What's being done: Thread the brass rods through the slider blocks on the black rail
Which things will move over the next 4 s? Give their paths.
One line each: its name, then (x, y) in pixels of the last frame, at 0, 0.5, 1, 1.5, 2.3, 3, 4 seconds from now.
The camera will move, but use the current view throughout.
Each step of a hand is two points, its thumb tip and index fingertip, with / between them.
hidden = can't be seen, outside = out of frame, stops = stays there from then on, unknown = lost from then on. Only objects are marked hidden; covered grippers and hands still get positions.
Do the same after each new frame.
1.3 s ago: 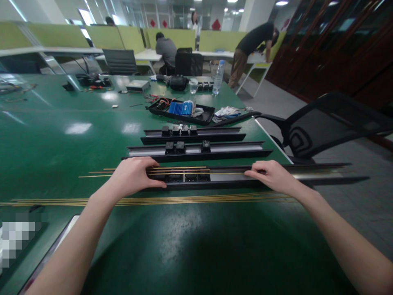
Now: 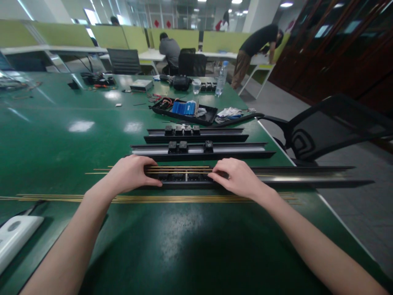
right hand: (211, 174)/(216, 177) (211, 174)/(215, 178) (213, 173)/(216, 179) (217, 174)/(223, 180) (229, 174)/(234, 180) (213, 171)/(218, 178) (213, 173)/(216, 178)

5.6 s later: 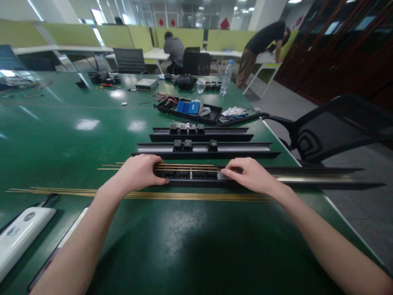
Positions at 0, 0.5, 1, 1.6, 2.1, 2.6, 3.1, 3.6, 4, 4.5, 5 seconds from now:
long thin brass rod: (211, 171) (205, 171) (205, 171) (207, 169) (208, 169) (213, 169) (214, 170) (217, 170) (221, 171) (224, 170) (225, 171)
left hand: (168, 179)/(162, 165) (172, 182)/(161, 168) (174, 184)/(163, 169) (175, 183)/(165, 168) (169, 182)/(164, 167) (165, 180)/(163, 164) (165, 179)/(162, 164) stops
right hand: (221, 171)/(226, 177) (211, 172)/(217, 180) (211, 173)/(217, 180) (211, 172)/(218, 179) (213, 171)/(219, 178) (215, 170)/(221, 178) (222, 171)/(232, 181) (234, 174)/(243, 181) (243, 176)/(248, 180) (252, 176)/(251, 177) (240, 162)/(239, 165)

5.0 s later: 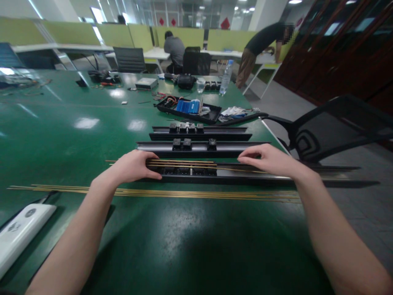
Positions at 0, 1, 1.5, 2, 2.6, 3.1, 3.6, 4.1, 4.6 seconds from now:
long thin brass rod: (223, 169) (222, 168) (222, 169) (222, 169) (224, 170) (226, 169) (229, 169) (231, 170) (232, 170)
right hand: (238, 160)/(237, 163) (214, 167)/(220, 174) (214, 168)/(220, 174) (215, 168)/(221, 175) (221, 169)/(230, 178) (229, 170)/(235, 178) (238, 171)/(243, 175) (244, 172)/(248, 174) (250, 174)/(250, 174)

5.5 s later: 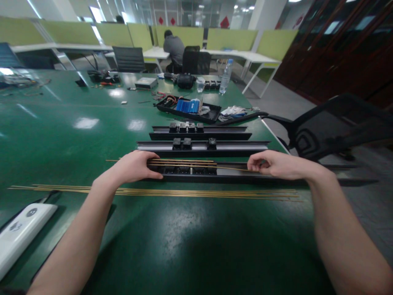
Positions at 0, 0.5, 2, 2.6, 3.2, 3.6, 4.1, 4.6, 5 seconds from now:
right hand: (258, 172)/(253, 173) (225, 166)/(227, 170) (218, 167)/(220, 174) (226, 170)/(220, 172) (232, 171)/(223, 170) (235, 170)/(228, 171) (239, 170)/(238, 171) (244, 171)/(241, 171) (247, 172)/(244, 172)

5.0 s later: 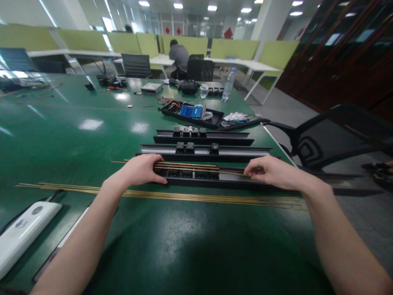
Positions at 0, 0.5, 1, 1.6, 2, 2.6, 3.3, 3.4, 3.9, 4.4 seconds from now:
long thin brass rod: (240, 174) (241, 174) (242, 174) (243, 174) (242, 173) (243, 173) (245, 174) (245, 174) (246, 174) (248, 175)
right hand: (250, 178)/(246, 178) (251, 178)/(250, 178) (253, 180)/(252, 180) (245, 169)/(246, 173) (214, 170)/(220, 178) (218, 171)/(225, 182) (226, 172)/(235, 183) (226, 172)/(235, 183) (233, 173)/(244, 184) (237, 175)/(252, 184)

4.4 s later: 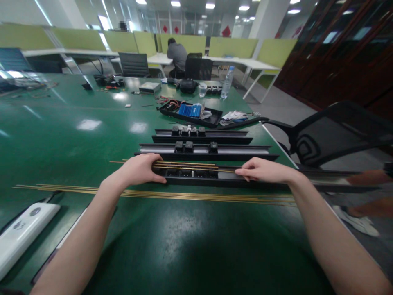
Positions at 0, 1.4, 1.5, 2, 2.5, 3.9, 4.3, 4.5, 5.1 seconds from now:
right hand: (235, 173)/(250, 182) (213, 167)/(220, 179) (214, 168)/(220, 179) (214, 169)/(221, 179) (215, 169)/(222, 179) (227, 171)/(239, 182) (230, 171)/(244, 183) (232, 172)/(247, 183) (238, 174)/(250, 183)

